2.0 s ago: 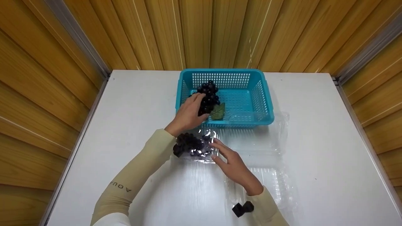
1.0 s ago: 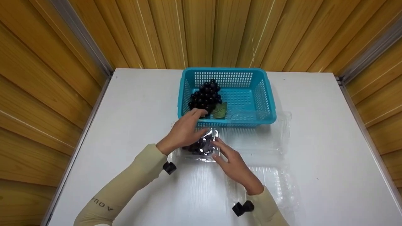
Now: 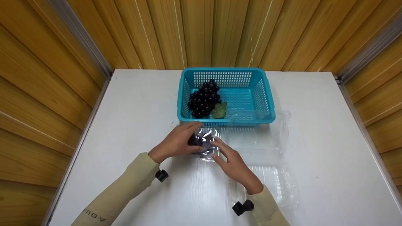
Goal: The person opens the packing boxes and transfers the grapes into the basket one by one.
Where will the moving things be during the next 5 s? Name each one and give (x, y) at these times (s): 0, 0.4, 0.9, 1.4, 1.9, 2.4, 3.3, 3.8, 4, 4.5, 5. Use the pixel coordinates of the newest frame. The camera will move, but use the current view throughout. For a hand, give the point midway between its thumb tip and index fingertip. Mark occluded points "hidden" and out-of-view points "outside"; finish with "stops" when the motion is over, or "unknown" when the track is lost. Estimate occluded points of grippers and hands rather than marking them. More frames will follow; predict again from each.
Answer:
left hand: (207, 138) (208, 145) (205, 147) stops

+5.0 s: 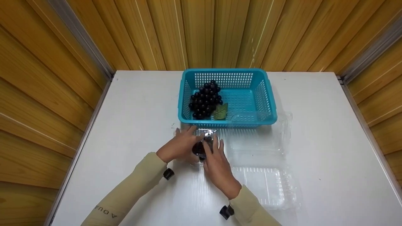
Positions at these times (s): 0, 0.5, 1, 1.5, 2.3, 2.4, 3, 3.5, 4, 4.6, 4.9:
left hand: (207, 149) (207, 150) (205, 147) (205, 147) (205, 138) (204, 137) (204, 127) (208, 121) (211, 134) (211, 150) (208, 153)
right hand: (208, 153) (211, 152) (212, 151) (213, 151) (218, 144) (220, 143) (219, 148) (213, 153) (210, 158) (212, 159) (215, 159)

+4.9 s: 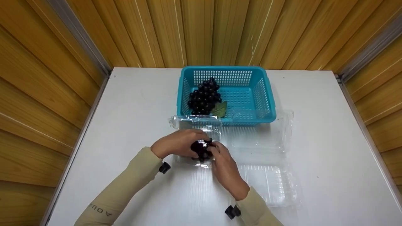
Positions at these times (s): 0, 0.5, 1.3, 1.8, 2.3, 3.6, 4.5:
clear plastic clamshell box: (198, 142) (198, 142) (200, 144) (200, 146) (201, 149) (201, 153) (201, 153)
dark purple grape bunch: (198, 149) (198, 153) (200, 157) (200, 158) (201, 153) (204, 141) (208, 131)
left hand: (207, 151) (204, 156) (205, 160) (208, 160) (209, 155) (208, 144) (212, 133)
right hand: (214, 156) (213, 159) (215, 164) (214, 166) (214, 161) (228, 150) (237, 147)

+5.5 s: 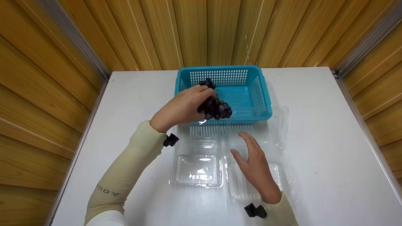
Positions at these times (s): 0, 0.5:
dark purple grape bunch: (212, 107) (214, 98)
left hand: (216, 110) (217, 98)

